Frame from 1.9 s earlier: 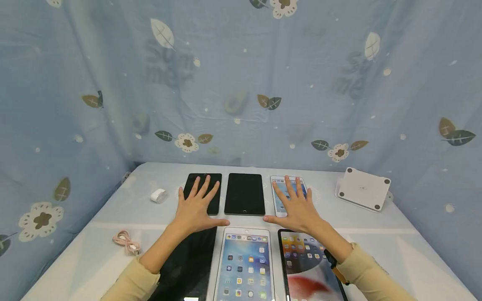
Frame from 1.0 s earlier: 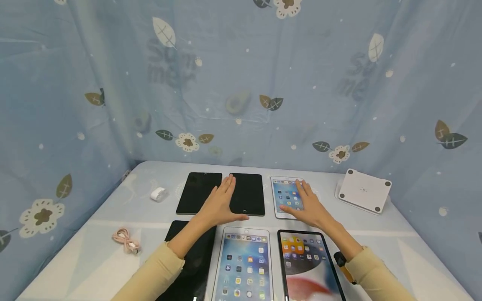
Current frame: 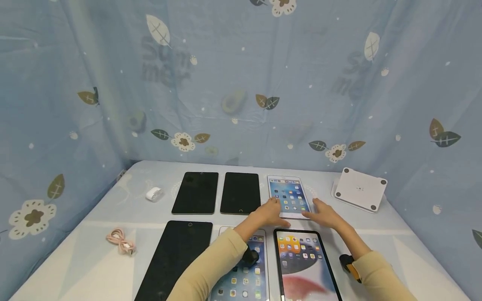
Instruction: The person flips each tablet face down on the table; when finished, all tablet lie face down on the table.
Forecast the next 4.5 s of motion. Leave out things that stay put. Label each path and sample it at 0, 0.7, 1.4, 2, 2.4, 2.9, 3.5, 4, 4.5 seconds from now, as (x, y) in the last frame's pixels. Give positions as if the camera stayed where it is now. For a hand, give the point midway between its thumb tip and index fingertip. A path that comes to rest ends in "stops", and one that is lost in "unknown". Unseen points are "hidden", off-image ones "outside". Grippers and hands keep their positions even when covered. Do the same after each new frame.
gold tablet with white bezel: (288, 196) (288, 196) (289, 193) (295, 187) (296, 186) (296, 186) (288, 186) (279, 188) (286, 192)
left hand: (282, 212) (279, 210) (283, 210) (293, 204) (296, 200) (298, 197) (287, 180) (276, 192) (276, 206)
right hand: (307, 207) (306, 210) (309, 203) (312, 195) (310, 190) (305, 190) (290, 202) (284, 212) (295, 223)

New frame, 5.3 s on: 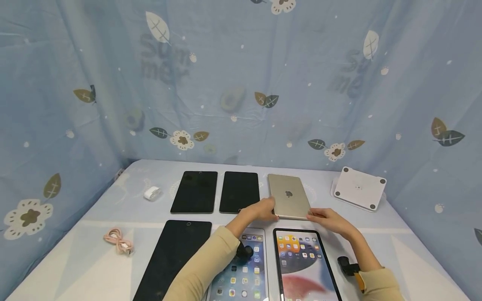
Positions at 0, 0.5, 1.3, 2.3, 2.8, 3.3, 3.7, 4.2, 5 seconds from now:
gray tablet with black screen: (240, 191) (240, 191) (240, 191) (240, 191) (240, 191) (240, 191) (240, 192) (242, 187) (250, 182)
left hand: (275, 211) (274, 214) (275, 213) (240, 201) (235, 203) (233, 204) (234, 207) (236, 206) (249, 197)
right hand: (307, 215) (309, 215) (318, 215) (259, 184) (252, 188) (254, 198) (255, 197) (259, 192) (257, 180)

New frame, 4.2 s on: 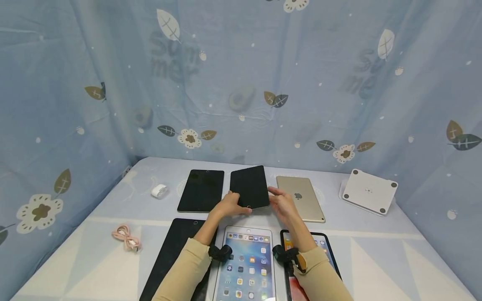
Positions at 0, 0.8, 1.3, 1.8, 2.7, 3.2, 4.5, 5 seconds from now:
gray tablet with black screen: (249, 187) (258, 183) (255, 183) (251, 183) (250, 184) (252, 186) (258, 194) (257, 195)
left hand: (243, 206) (256, 197) (257, 189) (248, 184) (241, 188) (240, 192) (244, 212) (231, 197)
right hand: (266, 193) (265, 180) (256, 185) (252, 192) (250, 200) (253, 203) (255, 212) (249, 205)

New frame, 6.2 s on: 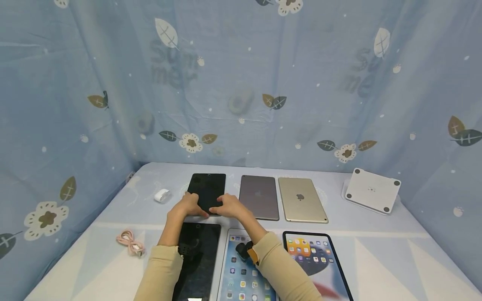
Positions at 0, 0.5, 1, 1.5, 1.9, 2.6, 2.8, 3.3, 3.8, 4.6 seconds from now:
gray tablet with black screen: (205, 193) (205, 193) (205, 193) (206, 189) (213, 186) (219, 185) (219, 185) (219, 185) (215, 186) (206, 185)
left hand: (200, 208) (197, 209) (197, 209) (201, 205) (208, 202) (219, 201) (220, 202) (218, 197) (211, 187) (196, 184)
right hand: (211, 205) (211, 209) (213, 208) (216, 198) (224, 191) (226, 185) (226, 185) (221, 183) (213, 184) (202, 201)

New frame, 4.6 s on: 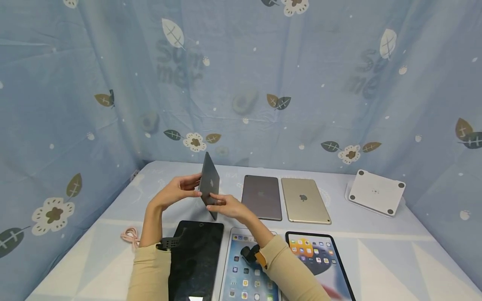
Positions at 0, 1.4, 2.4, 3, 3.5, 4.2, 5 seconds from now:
gray tablet with black screen: (189, 263) (189, 263) (189, 263) (189, 263) (189, 263) (189, 263) (196, 253)
left hand: (200, 183) (195, 203) (197, 207) (198, 223) (188, 237) (190, 236) (196, 232)
right hand: (206, 200) (216, 212) (215, 215) (213, 219) (219, 234) (216, 227) (222, 212)

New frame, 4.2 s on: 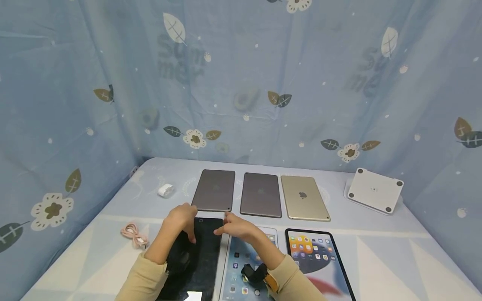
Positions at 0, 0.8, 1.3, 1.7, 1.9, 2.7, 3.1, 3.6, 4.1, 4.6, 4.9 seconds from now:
gray tablet with black screen: (190, 259) (197, 250) (208, 248) (208, 245) (205, 243) (207, 242) (202, 241) (194, 241) (188, 245) (191, 245) (191, 248)
left hand: (190, 233) (197, 229) (207, 228) (210, 226) (210, 223) (212, 221) (205, 213) (194, 207) (178, 213) (176, 221) (176, 225)
right hand: (217, 224) (222, 209) (227, 204) (222, 203) (214, 204) (213, 203) (206, 206) (202, 229) (200, 234) (206, 237) (209, 244)

